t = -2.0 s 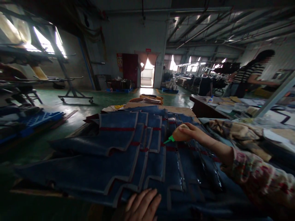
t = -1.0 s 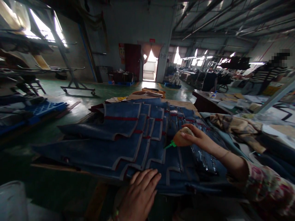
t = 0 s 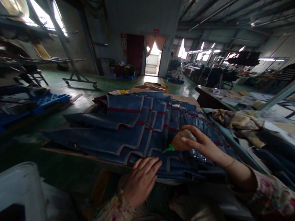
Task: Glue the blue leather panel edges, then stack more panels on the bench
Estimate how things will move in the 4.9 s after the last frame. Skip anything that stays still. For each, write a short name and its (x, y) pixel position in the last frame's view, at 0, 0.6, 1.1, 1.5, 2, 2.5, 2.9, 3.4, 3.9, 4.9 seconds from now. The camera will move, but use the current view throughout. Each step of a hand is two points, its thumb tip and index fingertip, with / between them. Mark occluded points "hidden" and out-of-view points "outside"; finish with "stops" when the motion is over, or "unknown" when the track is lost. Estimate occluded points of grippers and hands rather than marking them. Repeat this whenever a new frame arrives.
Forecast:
amber glue bottle with green nozzle: (183, 141) (183, 130) (183, 122) (183, 118) (182, 110) (183, 108) (180, 118) (177, 122) (178, 111) (176, 107)
right hand: (183, 138)/(182, 129) (184, 131)/(185, 121) (184, 124)/(187, 115) (183, 118)/(186, 111) (181, 108)/(184, 104) (182, 104)/(184, 103) (180, 114)/(181, 110) (178, 121)/(178, 114) (178, 110)/(180, 104) (176, 107)/(178, 100)

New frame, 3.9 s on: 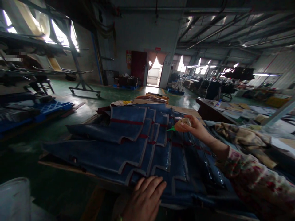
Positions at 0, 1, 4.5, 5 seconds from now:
amber glue bottle with green nozzle: (182, 125) (180, 121) hidden (178, 115)

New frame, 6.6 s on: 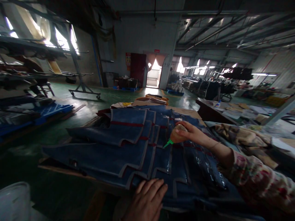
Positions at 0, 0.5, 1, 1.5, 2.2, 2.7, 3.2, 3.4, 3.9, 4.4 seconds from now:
amber glue bottle with green nozzle: (178, 134) (180, 128) (178, 133) (173, 120) (173, 121) (170, 130) (170, 139) (171, 142) (170, 152) (169, 161)
left hand: (164, 201)/(168, 187) (164, 204)/(169, 189) (147, 186)/(154, 176) (148, 188)/(155, 178) (148, 188)/(155, 178) (149, 188)/(154, 178) (148, 188)/(154, 178) (147, 188)/(153, 180) (144, 187)/(149, 182) (140, 189)/(145, 185)
right hand: (177, 131)/(175, 125) (179, 125)/(179, 120) (179, 126)/(178, 125) (171, 116)/(174, 115) (170, 117)/(174, 117) (169, 127)/(170, 125) (169, 135)/(169, 131) (170, 137)/(170, 134) (169, 149)/(168, 142) (169, 159)/(167, 147)

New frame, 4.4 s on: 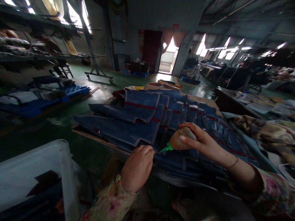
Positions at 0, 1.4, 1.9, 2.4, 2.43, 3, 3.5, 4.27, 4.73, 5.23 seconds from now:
amber glue bottle with green nozzle: (181, 139) (183, 122) (184, 113) (184, 112) (184, 112) (183, 111) (180, 114) (180, 104) (180, 104) (179, 99)
right hand: (181, 138)/(180, 128) (183, 123)/(184, 113) (184, 113)/(186, 105) unknown

